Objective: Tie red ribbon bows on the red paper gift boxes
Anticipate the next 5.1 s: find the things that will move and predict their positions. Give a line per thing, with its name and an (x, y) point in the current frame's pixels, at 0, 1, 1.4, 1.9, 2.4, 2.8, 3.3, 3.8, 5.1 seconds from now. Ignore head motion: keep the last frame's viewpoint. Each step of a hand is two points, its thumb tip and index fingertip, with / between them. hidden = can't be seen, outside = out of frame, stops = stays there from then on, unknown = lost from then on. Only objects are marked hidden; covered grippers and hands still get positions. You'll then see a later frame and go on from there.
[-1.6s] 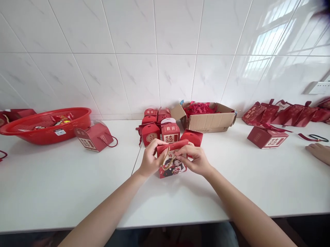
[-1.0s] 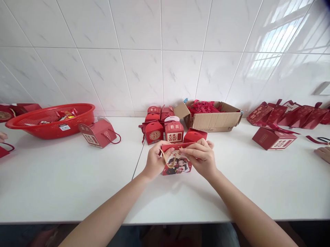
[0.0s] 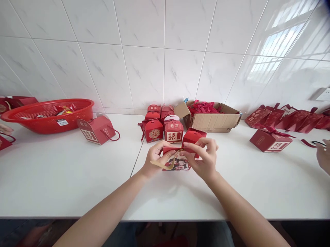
red gift box with couple picture and gold strap: (176, 159) (183, 154) (183, 155) (174, 161) (176, 161) (179, 159) stops
left hand: (176, 150)/(175, 150) (168, 145)/(166, 144) (168, 144)/(166, 141) (160, 137)/(150, 133) (165, 145)/(171, 135) (179, 138)/(180, 138) (181, 144)/(181, 141) (178, 144)/(179, 143) (178, 155)/(176, 151)
right hand: (186, 147)/(186, 144) (191, 143)/(196, 146) (189, 146)/(195, 148) (177, 164)/(182, 168) (180, 161)/(183, 162) (183, 155)/(187, 156) (183, 155)/(186, 155) (182, 157)/(186, 157) (181, 158)/(184, 154)

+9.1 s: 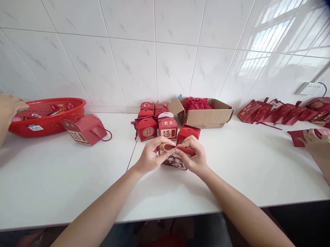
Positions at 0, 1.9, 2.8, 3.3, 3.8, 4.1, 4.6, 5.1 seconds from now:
red gift box with couple picture and gold strap: (175, 157) (253, 149) (263, 129) stops
small red gift box with round gold emblem: (189, 134) (189, 134) (189, 134) (184, 140) (213, 129) (214, 133) stops
red double-happiness gift box with cord handles: (86, 130) (86, 130) (83, 132) (113, 139) (145, 146) (165, 150) (180, 153) (185, 148)
left hand: (174, 151)/(173, 147) (191, 187)/(192, 159) (104, 138)/(70, 131) unknown
right hand: (177, 149)/(180, 151) (241, 164)/(253, 161) (212, 131)/(210, 132) (186, 145)/(197, 123) (200, 129)/(220, 122) (178, 146)/(174, 132) (185, 137)/(181, 137) (194, 133)/(193, 135)

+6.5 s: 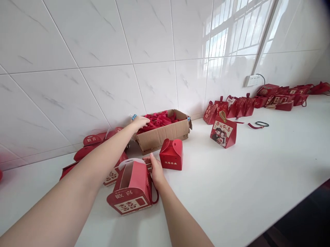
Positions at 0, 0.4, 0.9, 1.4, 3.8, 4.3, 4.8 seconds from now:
red double-happiness gift box with cord handles: (131, 187) (131, 192) (128, 201) (128, 201) (128, 201) (122, 207) outside
red satin ribbon: hidden (111, 126) outside outside hidden hidden outside
red satin ribbon: hidden (109, 129) outside outside outside stops
left hand: (151, 117)/(150, 120) (95, 115)/(94, 104) unknown

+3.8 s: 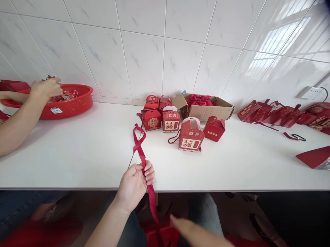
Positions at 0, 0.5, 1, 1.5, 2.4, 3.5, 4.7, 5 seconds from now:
red double-happiness gift box with cord handles: (191, 135) (187, 137) (177, 147) (175, 152) (176, 146) stops
red satin ribbon: (151, 189) (153, 179) (160, 170) (161, 167) (161, 170) (165, 168) (180, 157) (180, 166)
left hand: (147, 167)/(146, 172) (166, 161)/(166, 163) (169, 156)/(171, 158) (169, 141)/(169, 142) (172, 148)/(164, 160) (176, 142)/(169, 153) (183, 117)/(175, 123) (184, 126)/(178, 132)
right hand: outside/(170, 228) (194, 129)/(193, 119) (180, 137)/(179, 128) (181, 136)/(175, 132) (182, 143)/(185, 150) (182, 139)/(178, 145) (188, 131)/(190, 131) (188, 131)/(191, 136)

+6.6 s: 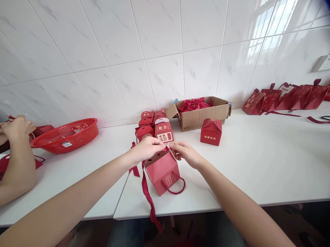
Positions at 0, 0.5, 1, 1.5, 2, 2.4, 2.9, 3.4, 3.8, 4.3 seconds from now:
red double-happiness gift box with cord handles: (162, 172) (165, 171) (166, 170) (168, 170) (166, 169) stops
red satin ribbon: (146, 189) (159, 155) (177, 143) (179, 148) (180, 153) (177, 151) (162, 155) (157, 160) (157, 159) (154, 162)
left hand: (170, 146)/(165, 153) (158, 168)/(160, 155) (171, 164)/(171, 142) (172, 159)/(170, 156) (160, 151)/(155, 135) (147, 188)/(148, 188) (104, 143)/(104, 149) (127, 118)/(134, 114) (130, 112)/(130, 110) (126, 101)/(121, 112)
right hand: (169, 145)/(175, 154) (183, 133)/(184, 139) (218, 120)/(215, 126) (234, 119)/(238, 122) (221, 120)/(220, 122) (222, 120)/(221, 122) (227, 106)/(226, 110) (172, 98)/(173, 94) (158, 96)/(166, 86) (160, 93)/(165, 95)

